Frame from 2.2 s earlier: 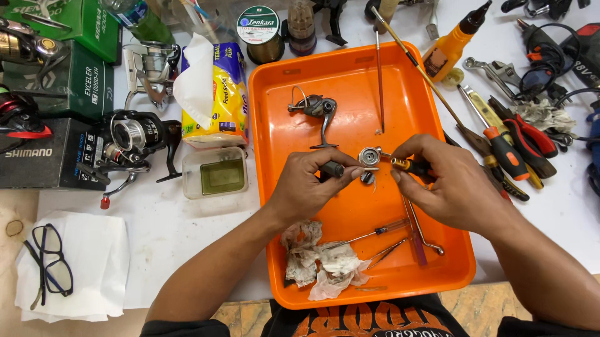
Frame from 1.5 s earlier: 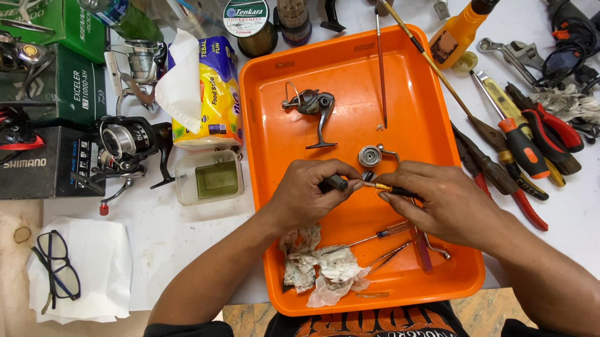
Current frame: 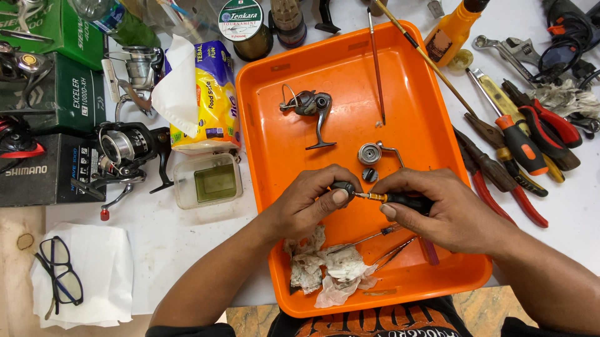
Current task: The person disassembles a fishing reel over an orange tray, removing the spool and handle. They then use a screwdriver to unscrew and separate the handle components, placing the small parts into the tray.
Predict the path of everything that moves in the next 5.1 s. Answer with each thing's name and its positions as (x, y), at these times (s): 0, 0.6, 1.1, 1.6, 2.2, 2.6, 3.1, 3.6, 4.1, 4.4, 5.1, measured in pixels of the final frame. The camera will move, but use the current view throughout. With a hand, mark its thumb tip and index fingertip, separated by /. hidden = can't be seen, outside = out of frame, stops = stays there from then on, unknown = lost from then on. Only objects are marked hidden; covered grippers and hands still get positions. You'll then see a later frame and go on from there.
black and orange screwdriver with gold collar: (397, 199) (404, 201) (383, 198) (403, 200) (403, 196) (394, 181) (383, 180) (389, 179) (391, 176) (391, 179) (391, 181)
reel handle with dark knob: (343, 189) (356, 198) (353, 193) (354, 195) (349, 187) (339, 176) (335, 173) hidden hidden hidden hidden
left hand: (343, 194)/(359, 190) (357, 201)/(362, 195) (356, 201)/(359, 193) (356, 202)/(360, 196) (352, 192)/(356, 188) (343, 180)/(347, 180) (335, 170)/(343, 175) stops
right hand: (385, 209)/(372, 194) (391, 210)/(379, 202) (385, 202)/(376, 186) (401, 195)/(388, 194) (408, 196)/(394, 172) (402, 169)/(392, 161) (380, 187)/(375, 182) (390, 186)/(391, 153) (395, 183)/(395, 151) (402, 178)/(391, 150) (392, 189)/(396, 151)

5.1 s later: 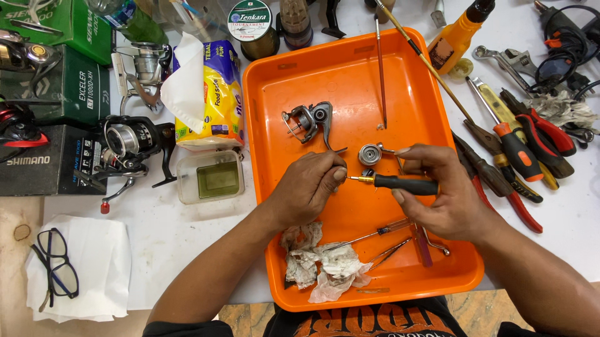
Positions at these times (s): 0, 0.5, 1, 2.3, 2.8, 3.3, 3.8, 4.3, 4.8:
black and orange screwdriver with gold collar: (393, 182) (393, 180) (391, 192) (369, 209) stops
reel handle with dark knob: hidden hidden (332, 166) (328, 169) (323, 167) (339, 189) (325, 169) (267, 78) (275, 120)
left hand: (342, 168)/(346, 176) (343, 167)/(346, 176) (340, 164)/(345, 176) (333, 179)/(335, 157) (329, 176)/(336, 157) (328, 188)/(327, 188) (327, 175)/(322, 165) (247, 86)/(253, 86) (287, 137)/(291, 88)
right hand: (395, 189)/(400, 151) (394, 184)/(397, 150) (390, 196)/(377, 183) (379, 185)/(378, 179) (381, 194)/(380, 182) (380, 193)/(381, 177) (377, 187)/(376, 177) (276, 80)/(280, 77) (302, 102)/(293, 87)

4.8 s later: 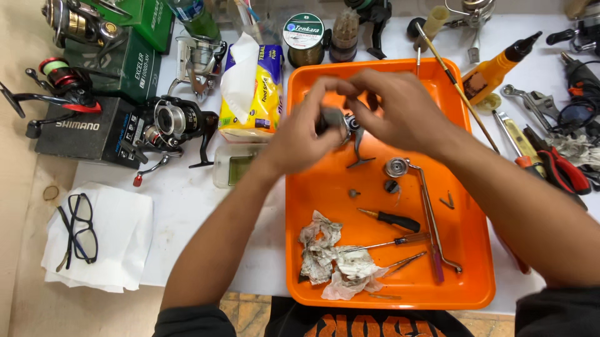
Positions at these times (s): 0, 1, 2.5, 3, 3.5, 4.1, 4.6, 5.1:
reel handle with dark knob: (331, 119) (383, 207) (382, 210) (386, 206) (386, 221) (387, 225) stops
left hand: (339, 136)/(352, 92) (379, 215)/(392, 195) (377, 219)/(381, 203) (379, 212)/(384, 200) (380, 219)/(387, 214) (379, 235)/(388, 217) stops
right hand: (354, 108)/(349, 93) (381, 207)/(387, 200) (394, 211)/(390, 206) (397, 200)/(393, 201) (384, 224)/(383, 201) (393, 234)/(389, 209) (387, 237)/(384, 216) (385, 233)/(390, 214)

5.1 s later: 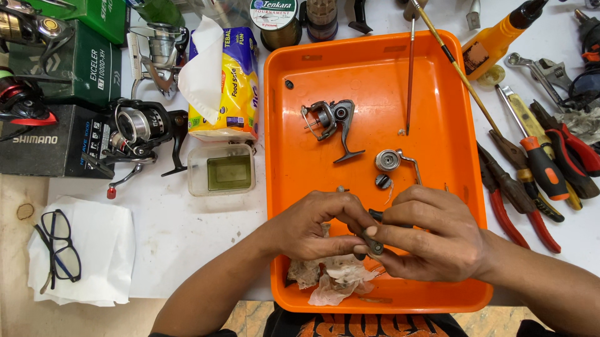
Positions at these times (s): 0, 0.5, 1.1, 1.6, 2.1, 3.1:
reel handle with dark knob: (371, 242) (370, 238) (373, 233) (373, 218) (375, 214) (370, 212)
left hand: (365, 251)/(372, 231) (363, 243)/(368, 225) (364, 244)/(377, 237) (369, 230)/(371, 222) (368, 224)/(370, 217) (364, 209)/(376, 209)
right hand: (367, 249)/(372, 229) (369, 246)/(376, 226) (375, 243)/(378, 220) (383, 217)/(373, 211) (386, 210)/(376, 209) (362, 226)/(367, 200)

